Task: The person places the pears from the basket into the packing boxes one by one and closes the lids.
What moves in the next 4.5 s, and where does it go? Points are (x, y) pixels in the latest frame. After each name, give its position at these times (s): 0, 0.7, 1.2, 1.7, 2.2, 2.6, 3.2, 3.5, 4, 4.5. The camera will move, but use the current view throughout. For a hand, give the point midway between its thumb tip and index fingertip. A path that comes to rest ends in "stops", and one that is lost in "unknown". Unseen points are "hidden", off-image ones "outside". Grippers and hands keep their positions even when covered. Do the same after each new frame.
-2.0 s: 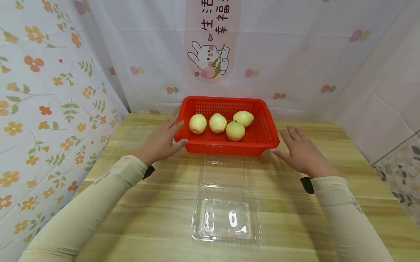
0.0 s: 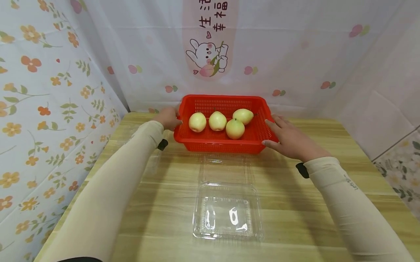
right hand: (267, 133) (259, 130) (255, 128) (250, 130) (249, 130) (248, 131) (245, 129) (242, 128) (239, 128) (238, 128)

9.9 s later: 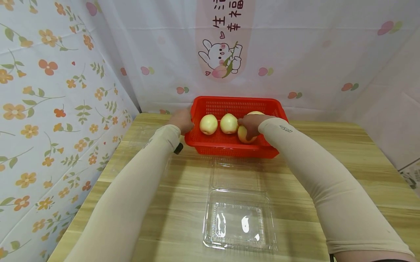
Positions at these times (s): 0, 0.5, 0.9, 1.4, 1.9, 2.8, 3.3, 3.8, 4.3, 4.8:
yellow-green pear: (247, 133) (248, 134) (248, 133) (249, 131) (249, 130) (248, 129) (245, 130) (246, 129) (247, 127) (248, 124)
right hand: (245, 135) (246, 136) (245, 135) (246, 132) (247, 131) (246, 131) (242, 132) (243, 129) (244, 128) (246, 124)

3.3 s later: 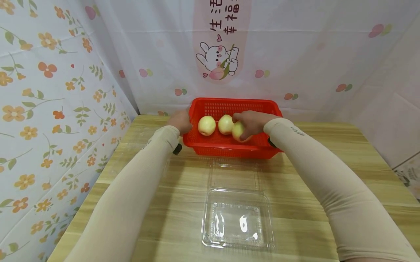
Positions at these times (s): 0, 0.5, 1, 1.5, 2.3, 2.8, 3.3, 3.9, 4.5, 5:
yellow-green pear: (242, 131) (243, 129) (244, 127) (245, 125) (245, 124) (245, 124) (246, 125) (244, 130) (246, 136) (245, 141)
right hand: (239, 132) (241, 130) (241, 129) (243, 125) (243, 125) (243, 124) (244, 125) (244, 131) (245, 137) (244, 141)

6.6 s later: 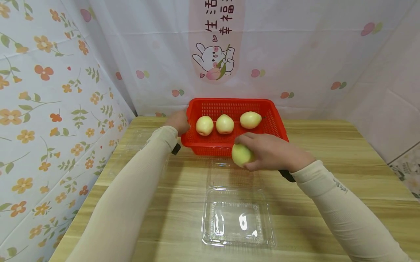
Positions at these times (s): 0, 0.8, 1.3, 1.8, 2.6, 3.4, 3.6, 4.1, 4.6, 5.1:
yellow-green pear: (243, 155) (238, 163) (232, 174) (227, 186) (222, 199) (220, 207) (220, 209) (220, 212) (218, 215) (219, 218)
right hand: (243, 157) (239, 167) (232, 177) (227, 188) (223, 202) (221, 210) (221, 213) (221, 216) (222, 218) (221, 221)

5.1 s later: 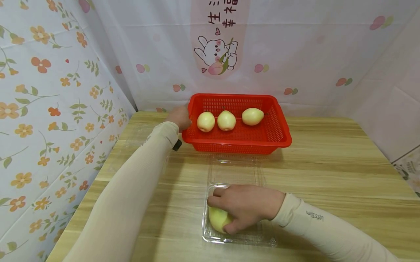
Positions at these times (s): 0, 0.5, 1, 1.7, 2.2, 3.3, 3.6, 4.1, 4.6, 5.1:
yellow-green pear: (221, 218) (222, 219) (222, 212) (221, 216) (221, 208) stops
right hand: (222, 219) (223, 219) (217, 209) (218, 212) (215, 208) (232, 172) (234, 151) (241, 131) (245, 119) (245, 112)

